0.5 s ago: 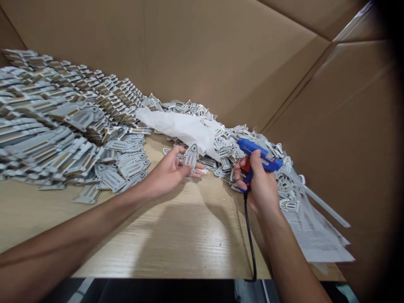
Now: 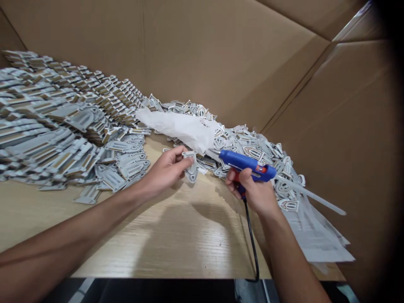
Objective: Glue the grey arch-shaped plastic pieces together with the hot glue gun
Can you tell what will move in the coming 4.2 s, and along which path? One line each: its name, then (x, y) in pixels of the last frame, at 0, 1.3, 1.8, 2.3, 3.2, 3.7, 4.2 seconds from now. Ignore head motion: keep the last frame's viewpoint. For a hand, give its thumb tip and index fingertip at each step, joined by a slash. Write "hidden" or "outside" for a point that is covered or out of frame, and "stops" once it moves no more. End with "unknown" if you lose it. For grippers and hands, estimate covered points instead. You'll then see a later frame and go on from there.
blue hot glue gun: (247, 165) (229, 171) (229, 172) (228, 173) (242, 165) (236, 164) hidden
grey arch-shaped plastic piece: (191, 166) (194, 171) (194, 172) (193, 171) (143, 139) hidden hidden
left hand: (197, 160)/(193, 162) (201, 167)/(195, 168) (199, 169)/(194, 168) (199, 169)/(193, 168) (162, 140)/(156, 137) unknown
right hand: (242, 164)/(229, 180) (217, 174)/(223, 193) (215, 175)/(226, 196) (211, 177)/(224, 192) (225, 163)/(230, 178) (222, 162)/(231, 178) unknown

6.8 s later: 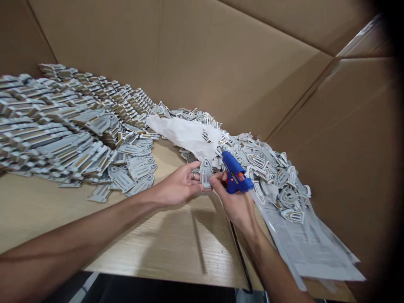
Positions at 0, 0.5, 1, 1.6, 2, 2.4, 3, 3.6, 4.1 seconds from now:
blue hot glue gun: (235, 172) (230, 173) (227, 173) (223, 173) (223, 173) (222, 174) (231, 179) (228, 175) (227, 175)
grey arch-shaped plastic piece: (206, 173) (206, 174) (192, 161) (194, 162) (194, 162) (193, 162) (190, 162) (191, 164) (194, 169)
left hand: (217, 190)/(216, 168) (219, 188)/(217, 172) (208, 169)/(202, 159) (205, 170)/(204, 160) (204, 170)/(203, 160) (202, 171)/(201, 162) (192, 169)/(192, 160) (196, 159)/(193, 162) (201, 163)/(198, 166)

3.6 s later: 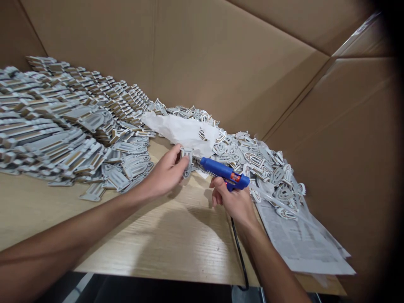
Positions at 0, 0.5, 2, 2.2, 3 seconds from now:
blue hot glue gun: (224, 173) (223, 173) (230, 174) (232, 171) (246, 163)
grey arch-shaped plastic piece: (187, 162) (191, 167) (142, 134) (115, 123) hidden
left hand: (192, 157)/(190, 160) (197, 161)/(195, 164) (151, 132)/(147, 137) (129, 119)/(113, 110) (188, 172)/(185, 174)
right hand: (212, 175)/(211, 191) (209, 176)/(216, 201) (218, 173)/(224, 184) (218, 171)/(225, 183) (232, 159)/(227, 168)

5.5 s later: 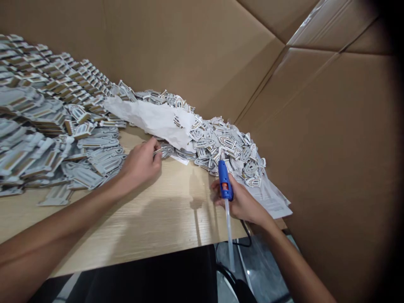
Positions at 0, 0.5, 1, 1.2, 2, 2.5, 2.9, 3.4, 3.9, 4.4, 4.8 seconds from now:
blue hot glue gun: (225, 179) (191, 173) (195, 176) (188, 190) (207, 154) (212, 155) (207, 156) (203, 158) (202, 157) (201, 158) (207, 156)
grey arch-shaped plastic piece: (158, 151) (158, 149) (151, 145) (149, 143) (171, 159) (166, 154) stops
right hand: (217, 202)/(217, 185) (185, 194)/(190, 183) (186, 196)/(184, 181) (189, 208)/(187, 195) (188, 165)/(195, 168) (189, 162)/(195, 167) (187, 168)/(187, 162) (185, 170)/(186, 162) (184, 170)/(185, 162) (184, 171)/(187, 161) (184, 167)/(193, 166)

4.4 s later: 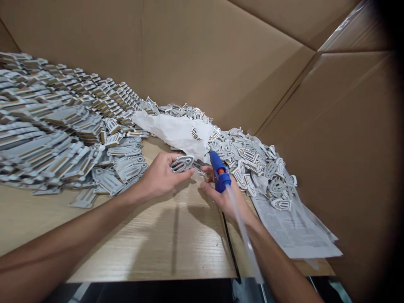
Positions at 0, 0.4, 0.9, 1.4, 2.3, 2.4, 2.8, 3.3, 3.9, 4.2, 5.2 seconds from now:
blue hot glue gun: (219, 171) (226, 169) (227, 169) (241, 166) (223, 171) (216, 171) (223, 166) (217, 171) (221, 169) stops
grey arch-shaped plastic piece: (182, 164) (183, 165) (186, 170) (189, 168) (196, 174) (195, 174) (183, 161) (180, 159) (188, 165) (189, 168) (188, 171)
left hand: (197, 171)/(190, 174) (198, 173)/(190, 177) (201, 179)/(193, 183) (199, 182)/(198, 174) (204, 188)/(204, 180) (203, 188)/(205, 178) (192, 160)/(190, 163) (187, 157)/(186, 161) (200, 170)/(194, 173) (203, 176)/(194, 177) (187, 179)/(192, 173)
right hand: (200, 184)/(204, 173) (200, 179)/(210, 179) (199, 177)/(211, 183) (210, 168)/(217, 176) (200, 175)/(205, 177) (200, 176)/(208, 178) (207, 170)/(207, 171) (204, 172)/(203, 181) (204, 171)/(209, 179) (208, 168)/(211, 177) (209, 167)/(210, 177)

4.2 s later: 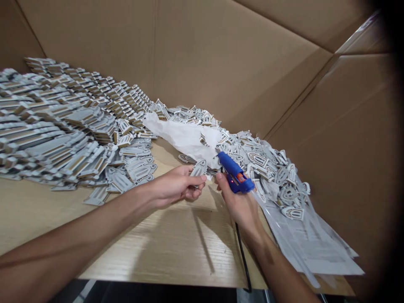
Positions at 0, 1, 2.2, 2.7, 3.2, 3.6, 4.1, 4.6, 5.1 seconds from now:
blue hot glue gun: (234, 173) (234, 173) (238, 172) (237, 173) (236, 173) (238, 173) (231, 178) (228, 179) (227, 179)
grey arch-shaped plastic piece: (199, 171) (198, 174) (199, 170) (197, 169) (196, 170) (198, 172) (196, 161) stops
left hand: (213, 180)/(204, 180) (196, 182)/(202, 175) (207, 165)/(201, 163) (206, 161)/(202, 163) (206, 165)/(204, 167) (212, 177)/(207, 175) (205, 167)/(201, 165) (207, 174)/(203, 168) (205, 175)/(203, 168)
right hand: (218, 172)/(220, 180) (220, 170)/(219, 180) (221, 170)/(220, 178) (220, 170)/(221, 181) (220, 170)/(221, 181) (221, 172)/(223, 181) (220, 178)/(214, 197) (216, 178)/(217, 200) (212, 178)/(219, 202)

